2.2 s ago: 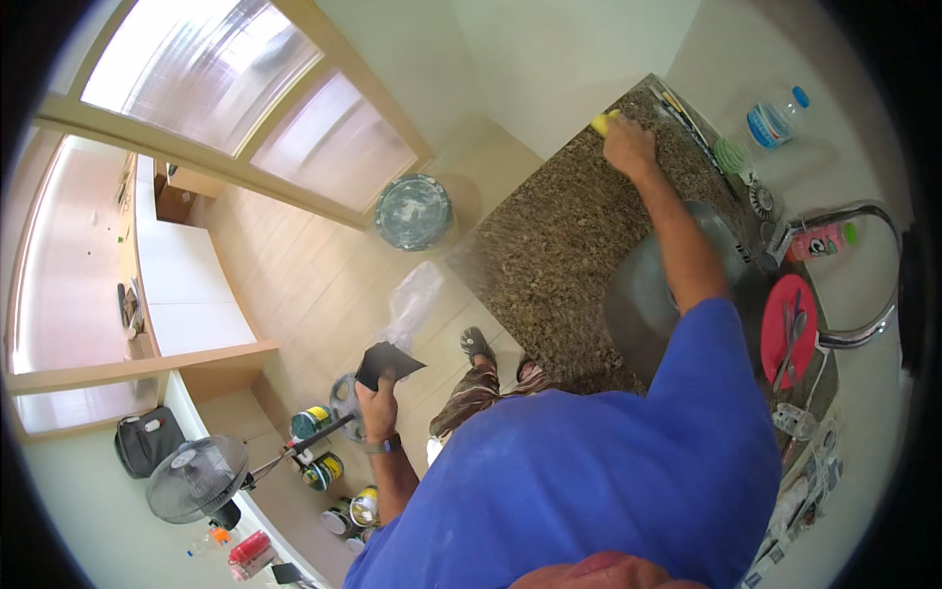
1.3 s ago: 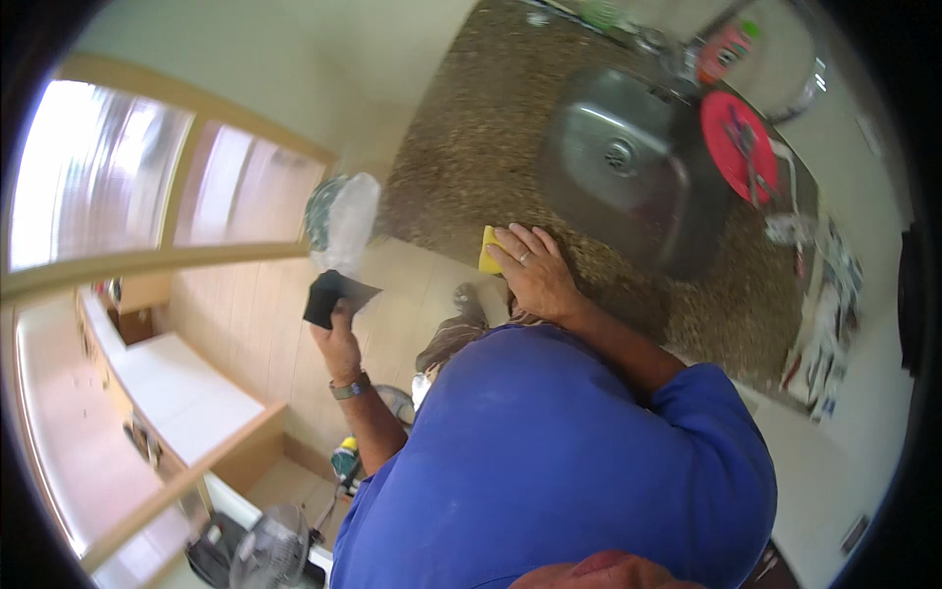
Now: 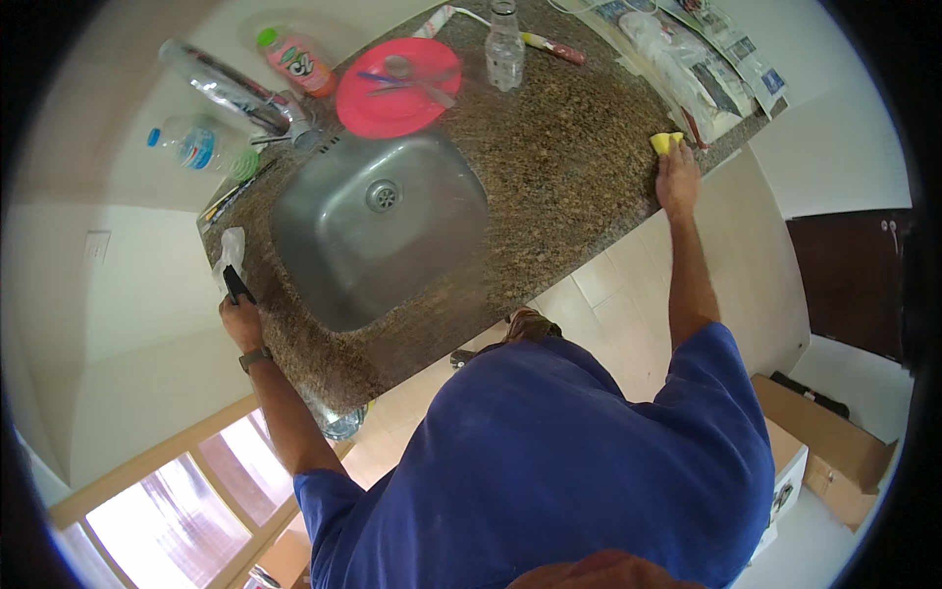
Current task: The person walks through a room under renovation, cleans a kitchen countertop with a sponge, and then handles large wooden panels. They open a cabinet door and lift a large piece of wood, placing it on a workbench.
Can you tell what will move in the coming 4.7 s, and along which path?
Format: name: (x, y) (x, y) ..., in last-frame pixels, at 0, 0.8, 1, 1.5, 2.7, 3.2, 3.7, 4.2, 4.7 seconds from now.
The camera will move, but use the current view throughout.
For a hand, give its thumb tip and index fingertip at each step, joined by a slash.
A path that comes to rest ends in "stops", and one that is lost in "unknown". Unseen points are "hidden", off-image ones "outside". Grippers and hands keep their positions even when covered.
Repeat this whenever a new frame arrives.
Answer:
yellow sponge: (667, 143) (556, 230) (662, 163) (343, 198) (270, 170) stops
black sandpaper sheet: (237, 286) (216, 263) (202, 269) (296, 465) (444, 491) (523, 470) (531, 446) (527, 433) (553, 440)
clear plastic bag: (231, 253) (229, 245) (237, 264) (234, 273) (234, 273) (234, 273) hidden hidden hidden
left hand: (242, 294)/(239, 297) (217, 272)/(209, 272) (211, 277)/(204, 266) (302, 467)/(298, 463) (452, 492)/(451, 488) (526, 468)/(526, 461) (530, 443)/(531, 435) (520, 433)/(521, 423) (540, 440)/(537, 434)
right hand: (664, 155)/(673, 138) (570, 255)/(567, 228) (660, 178)/(667, 161) (351, 202)/(339, 185) (293, 391)/(285, 384) (372, 442)/(376, 438) (372, 431)/(373, 426) (383, 477)/(383, 472) (404, 478)/(405, 473)

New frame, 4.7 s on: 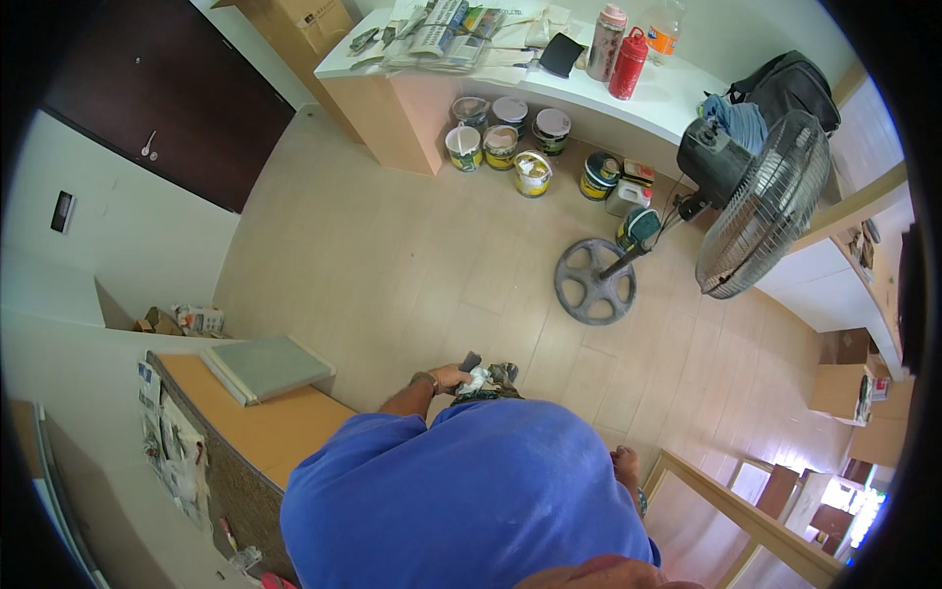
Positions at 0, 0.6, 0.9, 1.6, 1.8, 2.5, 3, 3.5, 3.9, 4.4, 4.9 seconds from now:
black sandpaper sheet: (468, 362) (424, 321) (399, 315) (369, 237) (376, 243) (385, 164) (387, 153) hidden hidden hidden (513, 182)
putty knife with cream handle: hidden hidden hidden (577, 62) (577, 62) (580, 60) (562, 52) (590, 132) (588, 185) (448, 314) (458, 403)
left hand: (471, 380)/(476, 378) (423, 326)/(425, 326) (400, 317)/(402, 318) (368, 235)/(371, 239) (377, 242)/(377, 247) (385, 162)/(385, 170) (389, 158)/(387, 161) (404, 146)/(402, 149) (432, 125)/(431, 128) (463, 126)/(463, 129) (513, 182)/(514, 182)
right hand: (620, 447)/(614, 449) (616, 384)/(612, 390) (600, 224)/(600, 225) (589, 86)/(599, 79) (588, 83)/(599, 80) (593, 82)/(605, 91) (569, 86)/(580, 92) (579, 159)/(579, 166) (578, 209)/(572, 215) (430, 317)/(431, 313) (440, 397)/(442, 393)

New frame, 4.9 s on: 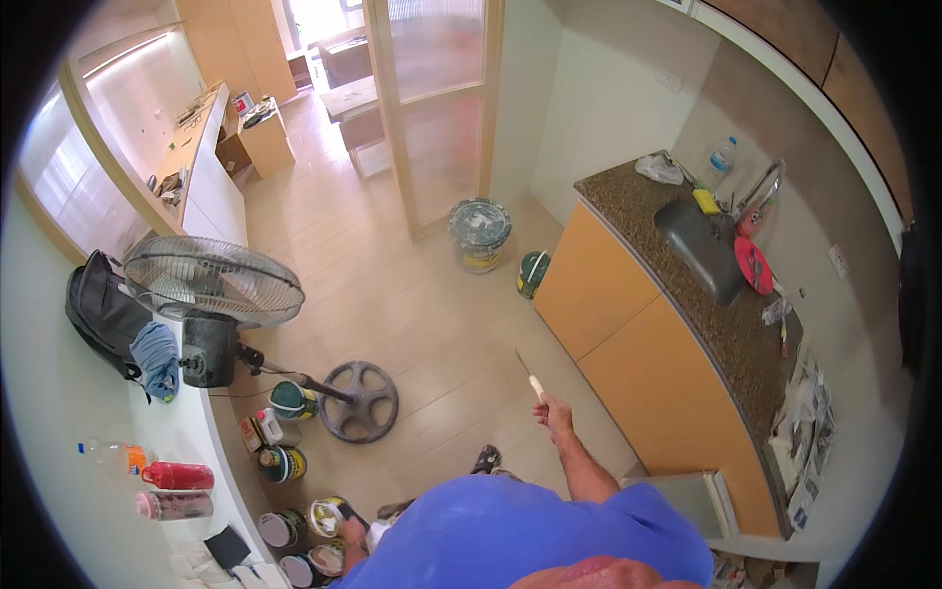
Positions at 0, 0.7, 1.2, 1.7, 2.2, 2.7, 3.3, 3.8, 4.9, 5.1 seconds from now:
black sandpaper sheet: (352, 517) (375, 389) (365, 339) (370, 321) (375, 302) (398, 242) (496, 195) (471, 189) (345, 161) (336, 142)
putty knife with cream handle: (533, 380) (621, 37) outside hidden hidden hidden hidden hidden hidden hidden
left hand: (352, 517)/(352, 516) (382, 388)/(379, 388) (373, 340)/(368, 341) (406, 303)/(403, 307) (373, 299)/(370, 303) (399, 242)/(402, 247) (492, 190)/(493, 194) (366, 288)/(367, 291) (278, 254)/(281, 258) (283, 243)/(284, 249)
right hand: (544, 396)/(540, 400) (637, 57)/(641, 54) outside outside outside (497, 196)/(496, 201) (493, 182)/(485, 186) (461, 178)/(458, 184) (336, 162)/(340, 164) (329, 144)/(330, 144)

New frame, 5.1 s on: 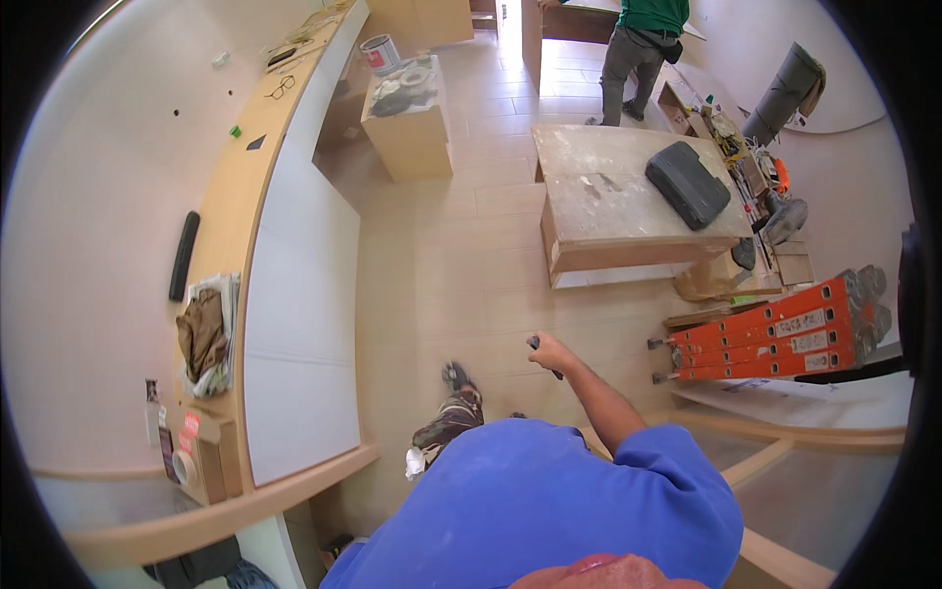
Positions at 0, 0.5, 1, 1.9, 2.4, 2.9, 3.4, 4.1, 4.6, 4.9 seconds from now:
black sandpaper sheet: (543, 355) (538, 285) (533, 156) (523, 85) (523, 48) (529, 8) (509, 19) outside outside (549, 1)
left hand: (410, 477)/(410, 479) (374, 258)/(378, 265) (394, 212)/(394, 220) (447, 110)/(443, 120) (453, 78)/(454, 84) (442, 51)/(443, 57) (446, 40)/(447, 43) (448, 29)/(448, 35) (456, 14)/(455, 15) (476, 6)/(476, 9)
right hand: (531, 354)/(531, 346) (525, 280)/(526, 282) (521, 149)/(521, 151) (513, 78)/(514, 83) (516, 42)/(517, 46) (526, 2)/(535, 3) (502, 17)/(502, 20) outside outside (549, 1)/(554, 0)

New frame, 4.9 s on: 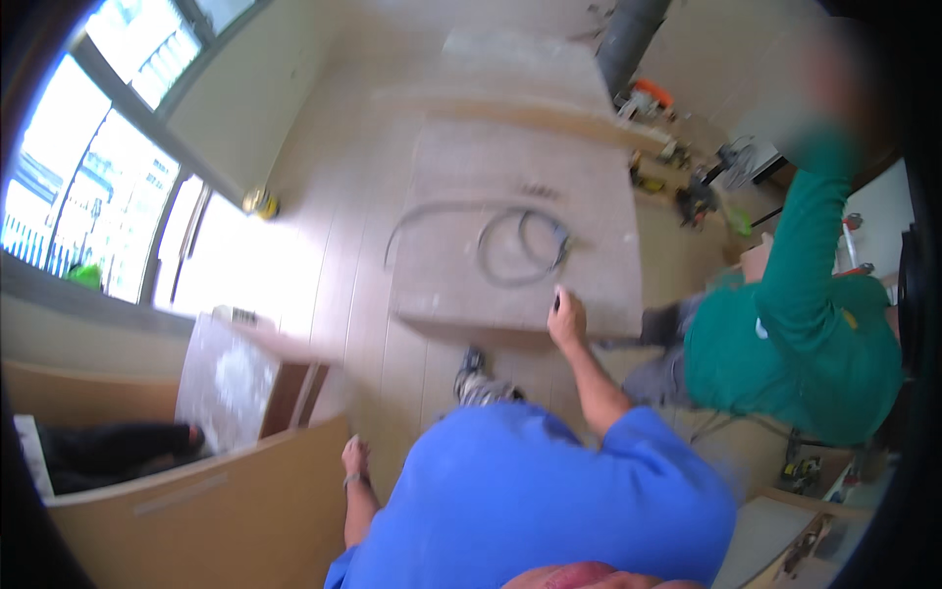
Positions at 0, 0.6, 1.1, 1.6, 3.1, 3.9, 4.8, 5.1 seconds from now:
black sandpaper sheet: (556, 303) (571, 301) (569, 294) (565, 294) (567, 297) (572, 298) (581, 297) (597, 282)
left hand: (357, 436)/(361, 435) (409, 272)/(402, 282) (401, 271)/(401, 278) (399, 271)/(399, 277) (391, 278)/(396, 285) (395, 283)/(397, 282) (362, 359)/(362, 364) (351, 387)/(357, 392)
right hand: (556, 301)/(558, 288) (571, 300)/(575, 292) (567, 292)/(572, 284) (563, 295)/(568, 286) (566, 299)/(571, 289) (570, 301)/(576, 289) (579, 298)/(582, 288) (592, 276)/(597, 271)

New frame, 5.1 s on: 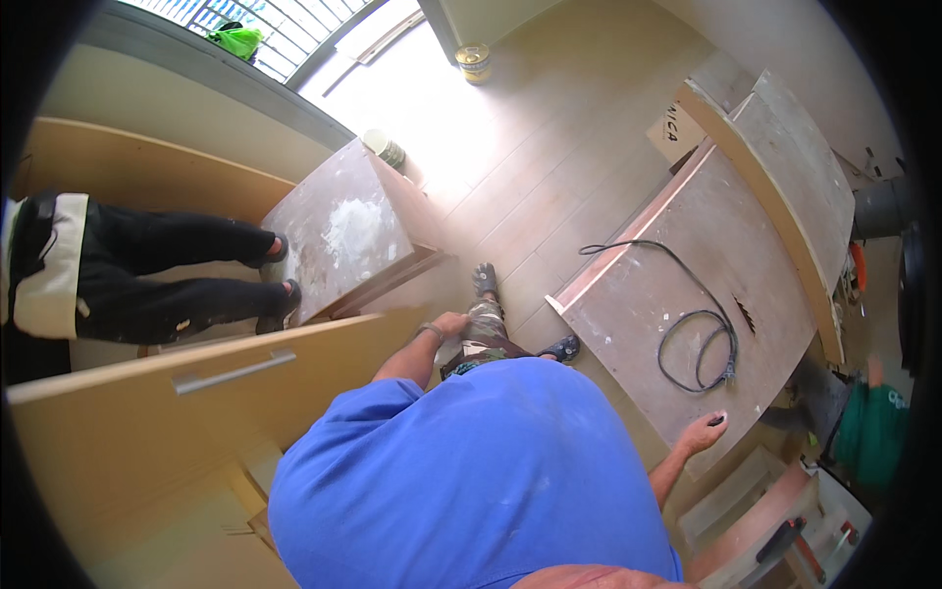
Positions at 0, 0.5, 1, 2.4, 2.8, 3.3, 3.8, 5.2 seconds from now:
black sandpaper sheet: (715, 420) (644, 298) (603, 180) (467, 382) (479, 419) (451, 439) (490, 515) outside
left hand: (466, 317)/(466, 321) (456, 271)/(452, 277) (430, 228)/(431, 229) (509, 164)/(509, 168) (614, 226)/(619, 226) (590, 417)/(597, 415) (601, 495)/(605, 488) (674, 584)/(676, 578)
right hand: (718, 413)/(723, 411) (644, 291)/(651, 285) (601, 180)/(608, 168) (490, 385)/(487, 382) (499, 420)/(496, 417) (467, 440)/(463, 438) (509, 522)/(506, 518) outside

